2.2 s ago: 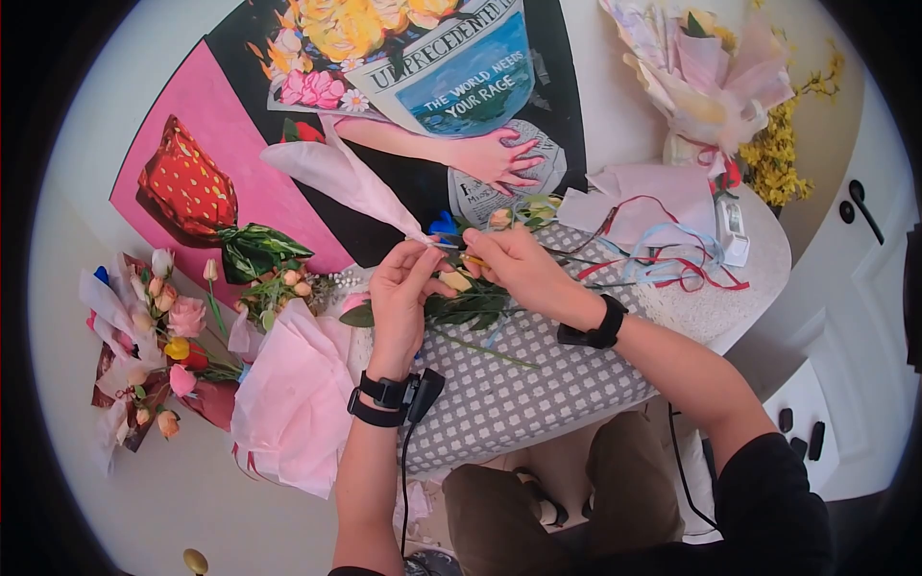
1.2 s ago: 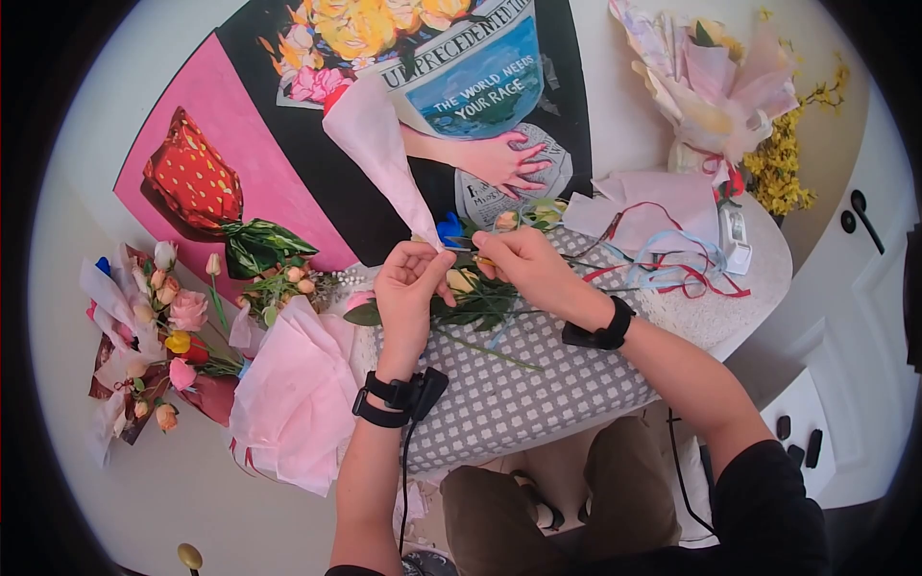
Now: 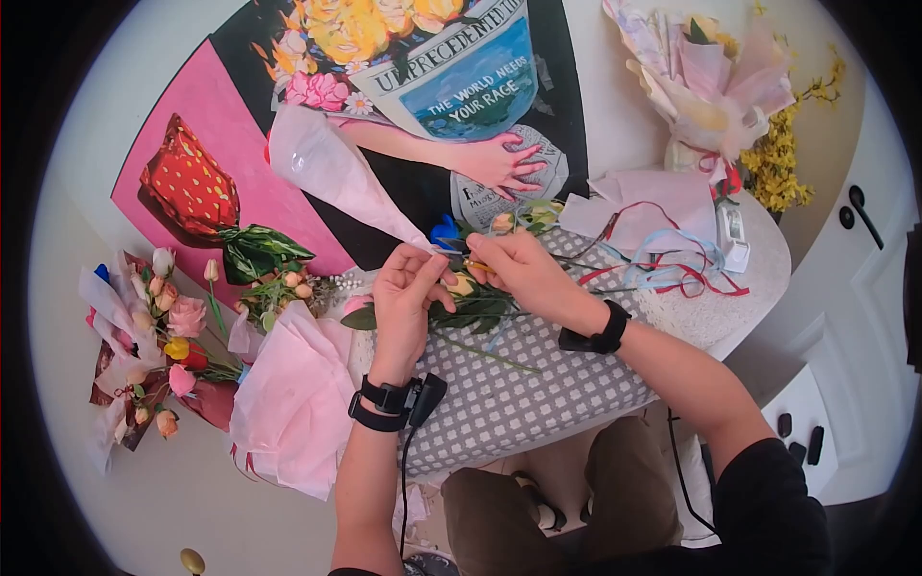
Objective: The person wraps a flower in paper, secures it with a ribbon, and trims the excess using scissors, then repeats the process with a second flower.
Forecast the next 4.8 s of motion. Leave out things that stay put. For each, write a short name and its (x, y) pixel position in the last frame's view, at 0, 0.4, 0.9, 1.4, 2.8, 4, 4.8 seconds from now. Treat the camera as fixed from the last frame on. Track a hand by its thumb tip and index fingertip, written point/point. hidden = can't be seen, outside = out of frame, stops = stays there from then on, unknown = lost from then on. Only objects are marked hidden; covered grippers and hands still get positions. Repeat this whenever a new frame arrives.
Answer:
red rose: (286, 172) (281, 202) (382, 91) (431, 105) hidden (276, 195) (262, 212)
pale pink wrapping sheet: (339, 176) (344, 222) (410, 169) (446, 182) (348, 234) (339, 225) (325, 227)
yellow-handled snips: (473, 261) (478, 251) (496, 232) (495, 225) (475, 259) (460, 287) (463, 288)
left hand: (438, 257)/(434, 260) (429, 253)/(440, 245) (447, 269)/(461, 244) (471, 285)/(491, 272) (401, 249)/(408, 239) (369, 250)/(385, 243) (366, 250)/(384, 245)
right hand: (472, 239)/(488, 283) (478, 229)/(487, 273) (474, 236)/(479, 253) (470, 242)/(475, 239) (453, 275)/(459, 286) (454, 274)/(483, 309) (457, 262)/(477, 303)

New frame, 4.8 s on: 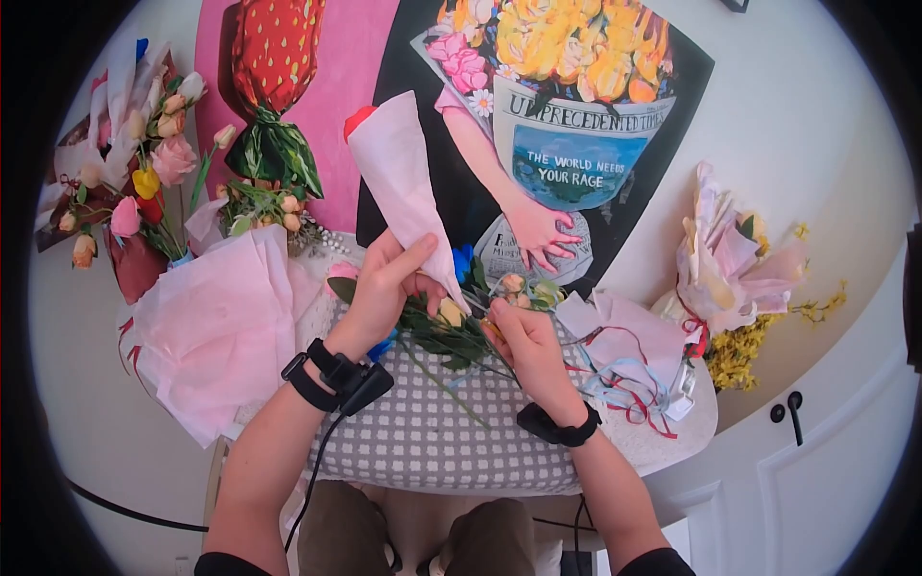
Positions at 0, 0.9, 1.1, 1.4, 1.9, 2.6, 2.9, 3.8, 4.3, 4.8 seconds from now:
red rose: (357, 121) (382, 109) (383, 108) (378, 120) (328, 134) (301, 145) (319, 143) (369, 141) (360, 148) (391, 97)
pale pink wrapping sheet: (402, 184) (411, 187) (412, 184) (418, 191) (386, 190) (366, 194) (378, 192) (419, 215) (415, 218) (445, 181)
yellow-handled snips: (487, 323) (481, 321) (481, 321) (495, 316) (490, 314) (489, 314) (504, 325) (511, 317) (524, 311) (514, 302)
left hand: (427, 233)/(441, 240) (436, 239)/(439, 237) (437, 240)/(441, 239) (442, 249)/(451, 248) (416, 243)/(437, 258) (402, 251)/(411, 260) (408, 257)/(437, 248) (470, 278)/(482, 278) (474, 277)/(490, 273) (473, 278)/(487, 267)
right hand: (497, 298)/(488, 342) (489, 307)/(489, 352) (489, 305)/(488, 351) (504, 297)/(496, 344) (495, 308)/(497, 345) (491, 309)/(490, 344) (470, 331)/(476, 342) (486, 318)/(492, 315) (495, 309)/(499, 318) (502, 307)/(484, 326)

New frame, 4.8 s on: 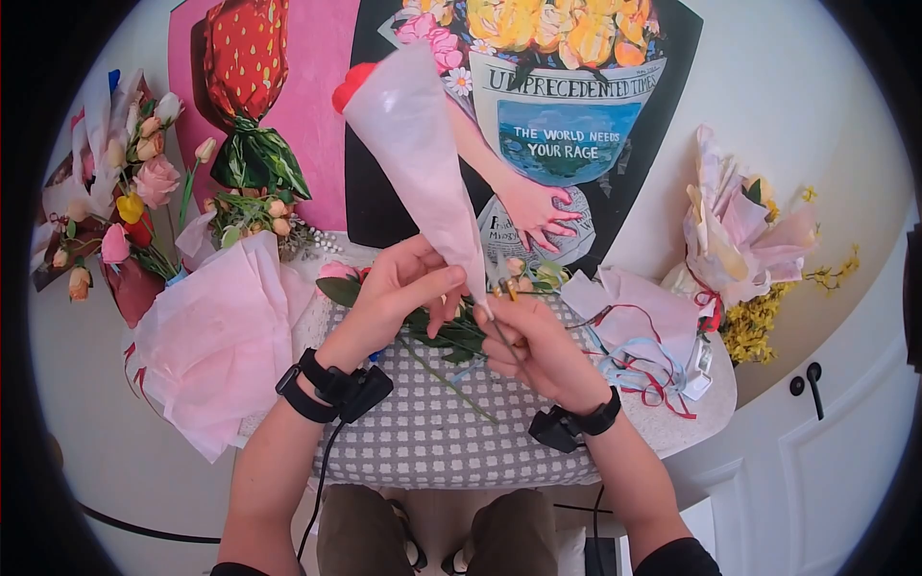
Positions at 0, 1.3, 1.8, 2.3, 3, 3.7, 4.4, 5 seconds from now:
red rose: (353, 85) (369, 127) (364, 119) (326, 109) (333, 106) (349, 107) (329, 127) (339, 110)
pale pink wrapping sheet: (421, 166) (411, 200) (404, 198) (377, 188) (382, 187) (388, 189) (382, 199) (382, 190)
yellow-handled snips: (509, 288) (517, 290) (496, 306) (480, 309) (477, 308) (475, 310) (488, 316) (477, 310)
left hand: (459, 267)/(476, 253) (457, 259)/(463, 270) (439, 241)/(441, 244) (424, 232)/(422, 239) (433, 238)/(427, 240) (439, 247)/(434, 240) (441, 243)/(440, 243) (435, 244)/(429, 238)
right hand: (496, 295)/(479, 317) (487, 297)/(478, 301) (502, 289)/(501, 324) (483, 298)/(499, 339) (481, 298)/(494, 340) (477, 302)/(489, 339) (497, 291)/(492, 340) (487, 296)/(481, 338)

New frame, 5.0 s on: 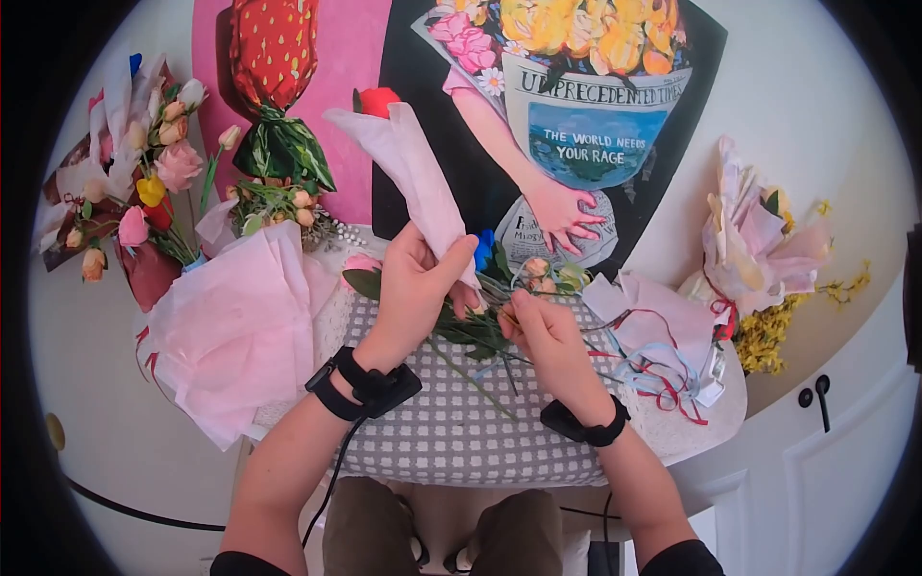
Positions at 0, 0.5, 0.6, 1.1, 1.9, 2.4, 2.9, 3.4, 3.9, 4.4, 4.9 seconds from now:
red rose: (377, 102) (374, 108) (372, 109) (415, 103) (452, 105) (469, 93) (441, 131) (341, 124) (343, 117) (343, 118) (353, 126)
pale pink wrapping sheet: (418, 184) (416, 187) (416, 189) (447, 195) (477, 186) (487, 182) (474, 201) (404, 187) (407, 187) (407, 190) (412, 195)
yellow-handled snips: (507, 307) (505, 306) (520, 302) (530, 302) (543, 306) (550, 294) (551, 296) (513, 294) stops
left hand: (469, 240)/(462, 234) (470, 239)/(464, 235) (471, 240)/(465, 235) (488, 255)/(485, 251) (506, 285)/(501, 236) (507, 289)/(509, 251) (484, 250)/(492, 240) (463, 232)/(468, 224) (476, 248)/(476, 231) (478, 250)/(476, 237) (484, 254)/(483, 260)
right hand: (518, 293)/(509, 335) (518, 293)/(516, 331) (523, 291)/(522, 325) (501, 313)/(500, 297) (519, 297)/(521, 295) (525, 293)/(526, 307) (528, 292)/(527, 298) (519, 298)/(522, 319) stops

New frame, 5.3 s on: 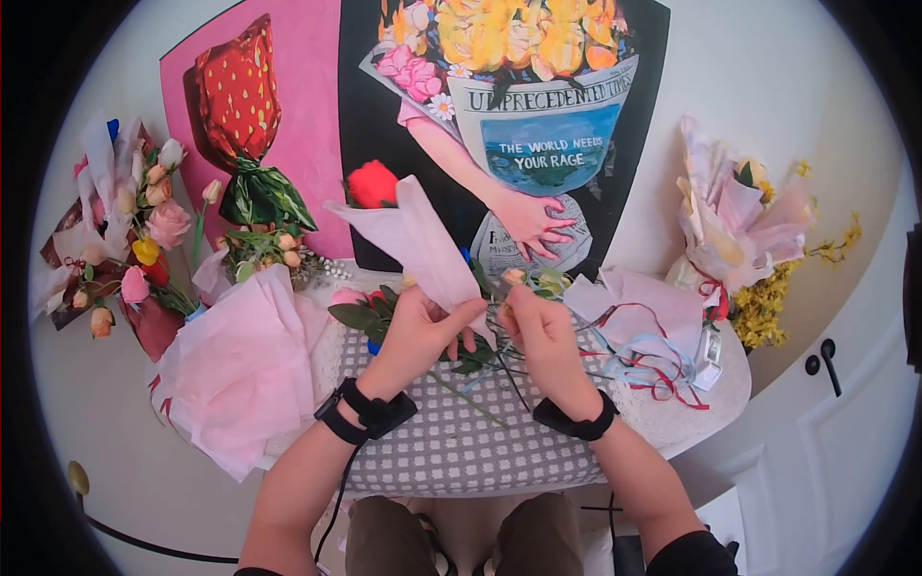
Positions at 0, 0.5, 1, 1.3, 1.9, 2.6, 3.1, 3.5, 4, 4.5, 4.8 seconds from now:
red rose: (372, 184) (353, 174) (335, 182) (348, 173) (385, 156) (372, 193) (385, 215) (366, 221) (349, 224) (313, 220) (307, 211)
pale pink wrapping sheet: (424, 249) (405, 238) (396, 241) (405, 240) (432, 221) (416, 248) (436, 263) (451, 245) (437, 235) (424, 227) (420, 224)
yellow-handled snips: (501, 302) (506, 307) (518, 301) (516, 307) (528, 297) (530, 291) (522, 299) (543, 287) (538, 294) (531, 296) (499, 317)
left hand: (477, 302)/(474, 302) (454, 284)/(461, 280) (449, 281)/(463, 260) (455, 288)/(468, 257) (463, 291)/(472, 275) (462, 293)/(473, 274) (460, 291)/(468, 275) (436, 280)/(448, 270) (420, 277)/(426, 265) (398, 261)/(400, 250) (386, 253)/(395, 249)
right hand: (514, 290)/(516, 332) (481, 318)/(484, 316) (492, 305)/(490, 315) (488, 308)/(483, 323) (500, 295)/(502, 299) (507, 287)/(507, 297) (498, 293)/(501, 301) (521, 278)/(520, 290) (510, 286)/(512, 296) (508, 289)/(508, 296) (478, 320)/(493, 314)

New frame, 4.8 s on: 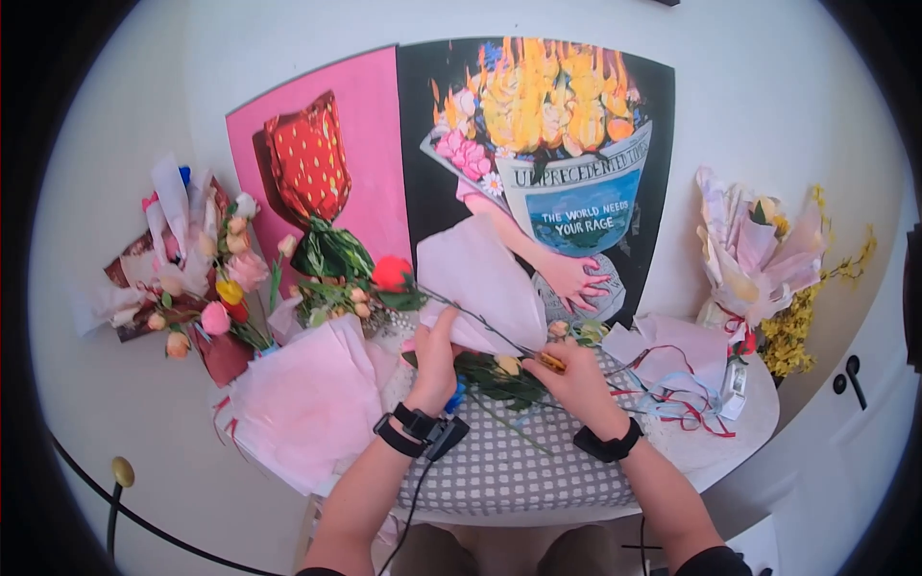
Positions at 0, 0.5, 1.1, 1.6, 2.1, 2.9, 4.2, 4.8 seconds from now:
red rose: (390, 274) (453, 204) (421, 247) (432, 331) stops
pale pink wrapping sheet: (480, 285) (494, 289) (291, 298) (311, 389) stops
yellow-handled snips: (545, 360) (573, 340) (561, 344) (565, 340) hidden hidden (692, 165) (584, 333)
pink-wrapped flower with blue ribbon: (798, 238) (798, 238) (798, 238) (798, 238) (798, 238) (824, 186) (615, 191) (344, 249)
left hand: (453, 308)/(459, 305) (497, 338)/(511, 330) (268, 344)/(265, 347) (261, 400)/(245, 400) (397, 379)/(387, 376) (523, 376)/(511, 378) (567, 314)/(547, 261) (400, 258)/(406, 262)
right hand: (528, 362)/(540, 358) (561, 335)/(567, 343) (549, 345)/(554, 348) (553, 340)/(562, 345) (682, 260)/(681, 281) (850, 184)/(852, 196) (665, 167)/(682, 177) (534, 359)/(552, 376)

